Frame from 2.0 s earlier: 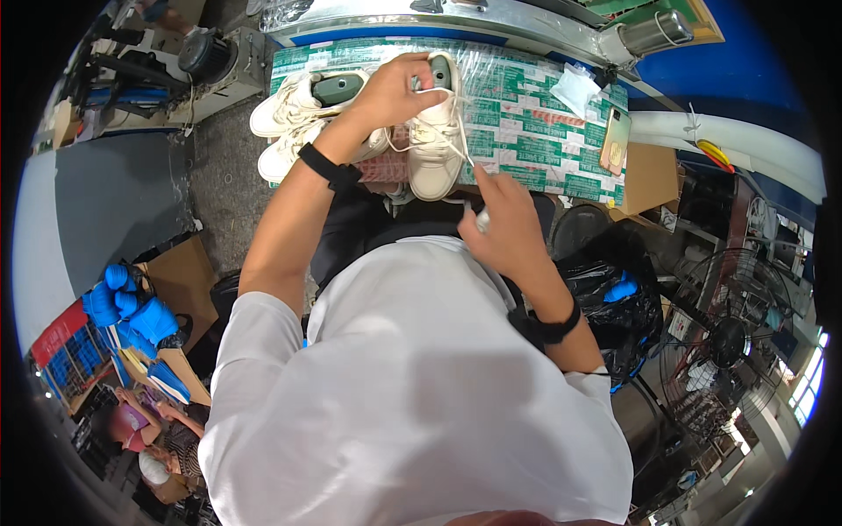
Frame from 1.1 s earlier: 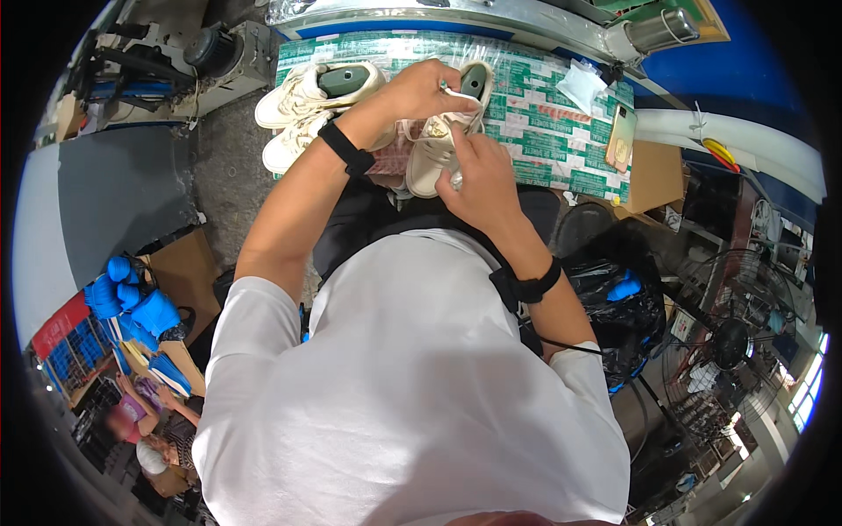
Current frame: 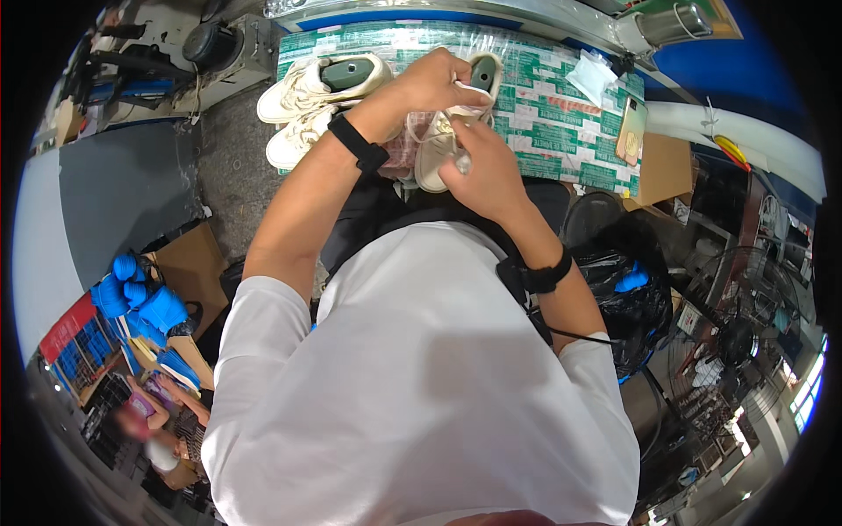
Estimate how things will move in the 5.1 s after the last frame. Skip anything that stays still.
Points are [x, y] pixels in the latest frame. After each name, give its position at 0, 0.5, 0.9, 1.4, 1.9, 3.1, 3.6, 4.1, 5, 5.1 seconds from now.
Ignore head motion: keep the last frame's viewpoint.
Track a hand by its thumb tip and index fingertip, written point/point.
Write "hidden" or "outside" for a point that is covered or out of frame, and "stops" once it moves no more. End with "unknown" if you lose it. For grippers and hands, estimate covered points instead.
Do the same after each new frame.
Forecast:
cream sneaker with green last: [455, 124] [454, 116] [454, 88] outside outside hidden hidden hidden hidden hidden
cream sneaker with green last: hidden hidden outside outside outside [457, 108] stops
small white-handled lace hook: [462, 162] [519, 167] [516, 138] [507, 144] [502, 147] [517, 152] [470, 155] [494, 149] [495, 182] [490, 188]
left hand: [484, 104]/[452, 93] [485, 131]/[448, 72] [469, 73]/[443, 43] outside outside [438, 121]/[427, 105] [459, 83]/[466, 59] [473, 85]/[459, 63] [463, 79]/[442, 79] [466, 79]/[443, 79]
right hand: [446, 162]/[452, 123] [505, 173]/[512, 139] [507, 133]/[526, 103] [504, 136]/[523, 100] [499, 144]/[516, 108] [498, 150]/[516, 113] [460, 151]/[460, 106] [473, 152]/[476, 106] [484, 177]/[492, 131] [481, 182]/[490, 133]

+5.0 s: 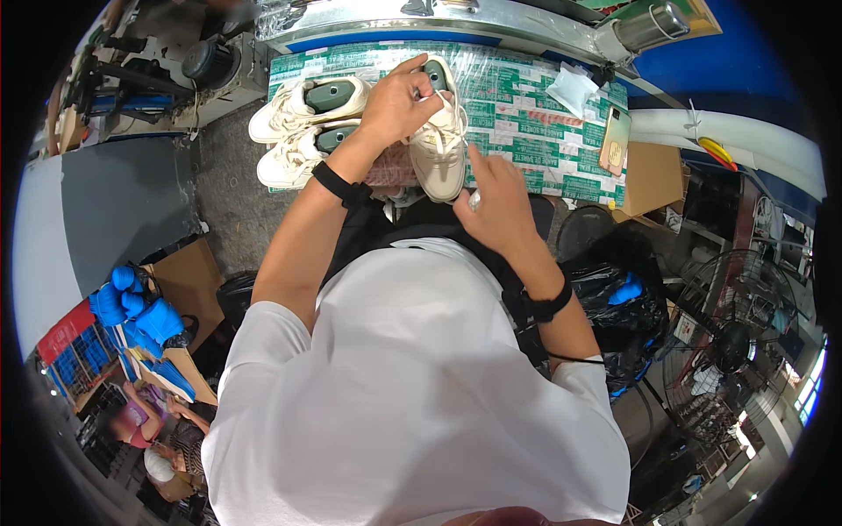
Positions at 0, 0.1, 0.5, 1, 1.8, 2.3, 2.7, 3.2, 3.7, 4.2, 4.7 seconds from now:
cream sneaker with green last: [438, 131] [438, 131] [441, 126] [463, 129] outside outside stops
cream sneaker with green last: outside outside outside outside outside outside outside [453, 77] [449, 131] stops
small white-handled lace hook: [475, 200] [470, 206] [439, 180] [503, 163] [496, 179] [494, 175] [490, 180] [490, 167] [498, 161] [441, 175] [395, 200]
left hand: [445, 99]/[424, 100] [447, 99]/[425, 100] [449, 106]/[431, 100] [478, 120]/[472, 103] outside outside outside [445, 92]/[422, 70] [406, 134]/[404, 133] [445, 97]/[453, 58] [446, 105]/[457, 78]
right hand: [465, 195]/[472, 150] [462, 200]/[469, 152] [433, 175]/[437, 132] [490, 165]/[499, 136] [494, 171]/[516, 138] [492, 172]/[511, 137] [489, 178]/[506, 145] [487, 163]/[509, 129] [491, 157]/[515, 129] [438, 170]/[446, 122] [390, 201]/[381, 160]

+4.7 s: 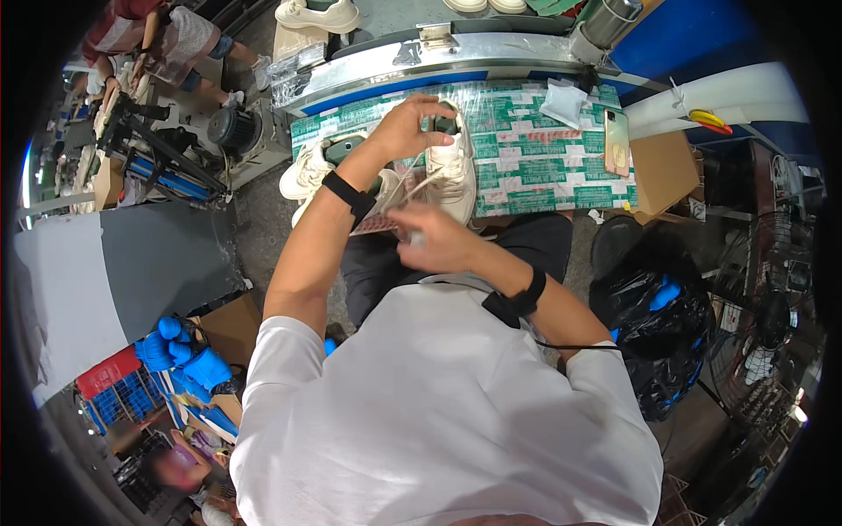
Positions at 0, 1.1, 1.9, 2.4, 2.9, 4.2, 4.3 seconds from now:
cream sneaker with green last: [450, 164] [449, 169] [450, 166] [448, 164] [449, 168] [293, 24] [293, 24]
small white-handled lace hook: [416, 238] [473, 225] [458, 222] [472, 217] [510, 185] [506, 193] [507, 193]
left hand: [448, 145]/[453, 117] [452, 146]/[450, 117] [461, 149]/[462, 120] [455, 146]/[455, 117] [466, 175]/[425, 140] [381, 13]/outside [401, 5]/outside
right hand: [411, 239]/[397, 203] [465, 222]/[468, 179] [456, 218]/[458, 174] [463, 225]/[459, 190] [505, 182]/[520, 150] stops

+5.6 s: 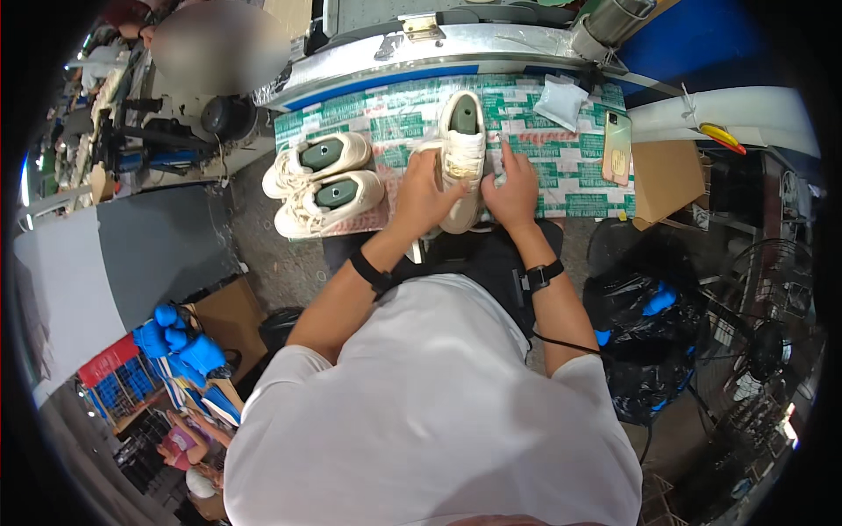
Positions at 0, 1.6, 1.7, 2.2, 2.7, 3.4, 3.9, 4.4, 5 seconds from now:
cream sneaker with green last: [460, 160] [456, 169] [457, 168] [459, 168] [459, 168] [461, 164] [455, 165] [426, 149] outside
small white-handled lace hook: [500, 178] [480, 208] [480, 207] [482, 237] [511, 248] [459, 219] [492, 222] [468, 192] [494, 175]
left hand: [461, 181]/[428, 142] [474, 141]/[478, 99] [473, 139]/[479, 98] [469, 133]/[472, 97] [472, 134]/[472, 99] [474, 138]/[474, 100] [448, 134]/[448, 89] [430, 123]/[420, 116] [299, 6]/outside
right hand: [490, 177]/[505, 143] [470, 205]/[483, 163] [471, 203]/[482, 161] [475, 234]/[487, 191] [500, 240]/[514, 199] [456, 216]/[465, 172] [477, 223]/[492, 176] [454, 196]/[459, 163] [491, 175]/[491, 149]

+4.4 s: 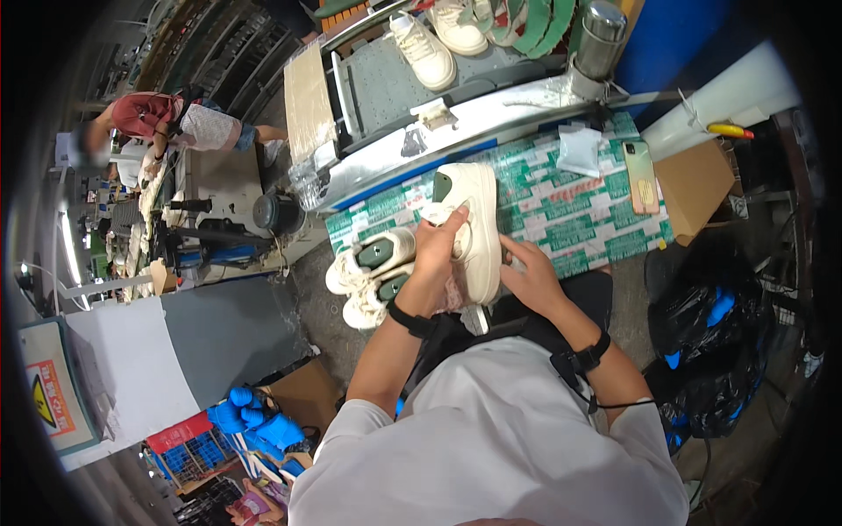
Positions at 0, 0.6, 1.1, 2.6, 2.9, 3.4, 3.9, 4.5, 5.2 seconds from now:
cream sneaker with green last: [468, 230] [318, 101] [316, 102] hidden hidden hidden hidden hidden hidden
cream sneaker with green last: [424, 53] [424, 53] [425, 54] [462, 250] stops
small white-handled lace hook: [514, 263] [536, 238] [535, 242] [486, 297] [477, 291] [451, 309] [502, 269] [526, 296] [550, 296]
left hand: [466, 207]/[456, 200] [319, 108]/[299, 86] [440, 56]/[412, 56] [444, 211]/[421, 170] [459, 228]/[460, 180] [463, 229]/[462, 184] [470, 226]/[460, 185] [462, 222]/[453, 186] [468, 219]/[458, 183]
right hand: [502, 270]/[501, 237] [533, 239]/[528, 214] [534, 239]/[528, 215] [481, 292]/[466, 252] [476, 282]/[456, 246] [445, 319]/[429, 287] [490, 276]/[485, 237] [523, 290]/[514, 252] [534, 301]/[534, 263]

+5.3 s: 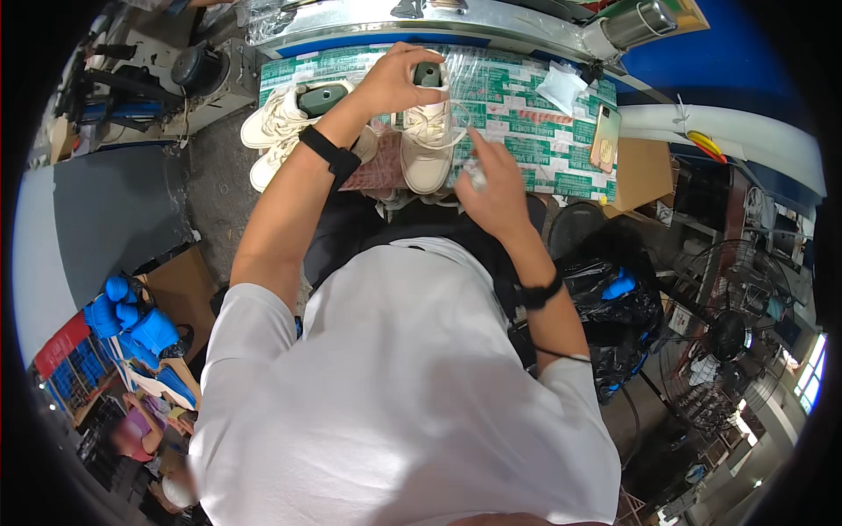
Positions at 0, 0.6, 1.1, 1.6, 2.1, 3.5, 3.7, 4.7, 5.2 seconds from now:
cream sneaker with green last: [426, 128] [429, 128] [431, 124] [430, 122] [388, 39] outside stops
cream sneaker with green last: hidden hidden hidden outside outside outside outside [483, 117] [439, 118]
small white-handled lace hook: [476, 176] [461, 185] [421, 172] [499, 165] [488, 160] [492, 170] [495, 169] [498, 162] [461, 162]
left hand: [438, 96]/[443, 60] [437, 99]/[441, 62] [445, 101]/[448, 64] [452, 117]/[409, 74] [388, 21]/outside outside outside [469, 151]/[452, 114] [426, 130]/[409, 128]
right hand: [463, 177]/[473, 136] [454, 184]/[459, 139] [416, 164]/[417, 122] [483, 168]/[496, 137] [488, 153]/[505, 118] [490, 165]/[505, 132] [492, 163]/[506, 129] [481, 160]/[495, 143] [447, 165]/[469, 126]

